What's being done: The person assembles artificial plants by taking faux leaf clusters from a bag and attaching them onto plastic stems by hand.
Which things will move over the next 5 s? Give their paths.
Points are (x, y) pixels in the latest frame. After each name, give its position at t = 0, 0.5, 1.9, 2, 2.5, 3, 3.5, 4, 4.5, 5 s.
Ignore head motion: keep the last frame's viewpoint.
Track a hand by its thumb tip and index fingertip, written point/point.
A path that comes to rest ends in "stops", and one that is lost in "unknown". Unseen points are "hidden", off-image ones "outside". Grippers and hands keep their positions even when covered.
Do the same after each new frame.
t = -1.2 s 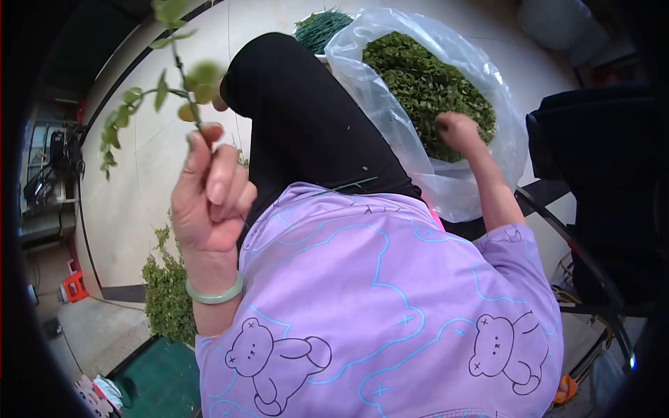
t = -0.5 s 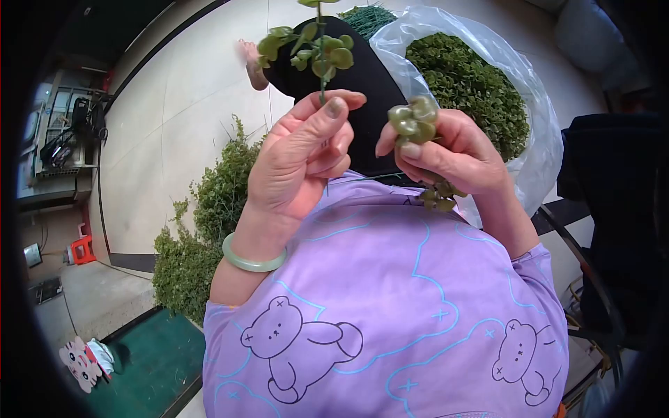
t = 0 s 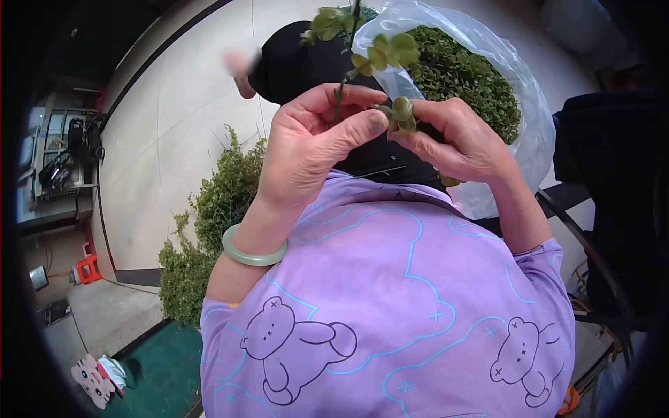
green plastic stem with leafy branches: (348, 52) (331, 31) (433, 76) (436, 82) (432, 89) (433, 88) (451, 106) (454, 117) (453, 111) (456, 117)
small faux leaf sprig: (410, 127) (406, 102) (432, 130) (434, 129) (434, 131) (424, 134) (420, 158) (428, 162) stops
left hand: (370, 109)/(374, 99) (349, 74)/(353, 75) (360, 114)/(360, 102) (363, 118)/(362, 106) (364, 124)/(361, 113) (363, 123)/(360, 111) (375, 132)/(376, 122) (395, 141)/(397, 125) (390, 136)/(392, 122) (381, 139)/(381, 130)
right hand: (407, 139)/(407, 134) (464, 122)/(468, 99) (392, 127)/(394, 108) (389, 131)/(394, 111) (391, 130)/(396, 112) (394, 127)/(394, 107) (427, 128)/(416, 134) (431, 123)/(414, 129) (424, 129)/(408, 127) (418, 130)/(405, 128)

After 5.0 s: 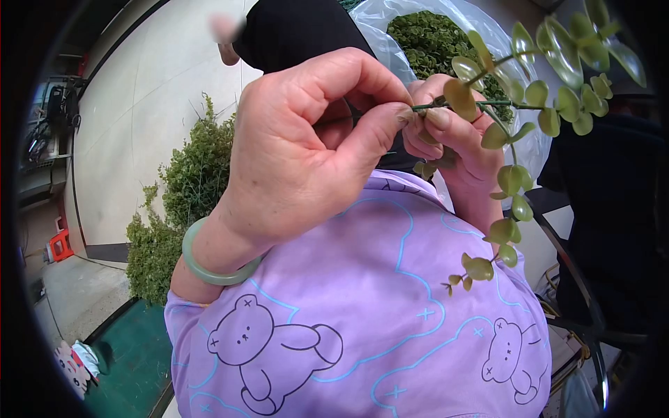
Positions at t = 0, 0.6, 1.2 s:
green plastic stem with leafy branches: (483, 102) (469, 81) (461, 86)
small faux leaf sprig: (437, 148) (445, 128) (434, 135)
left hand: (391, 114)/(392, 104) (389, 98)/(382, 94) (381, 99)/(382, 101)
right hand: (433, 110)/(415, 106) (411, 98)/(420, 80) (398, 105)/(404, 92)

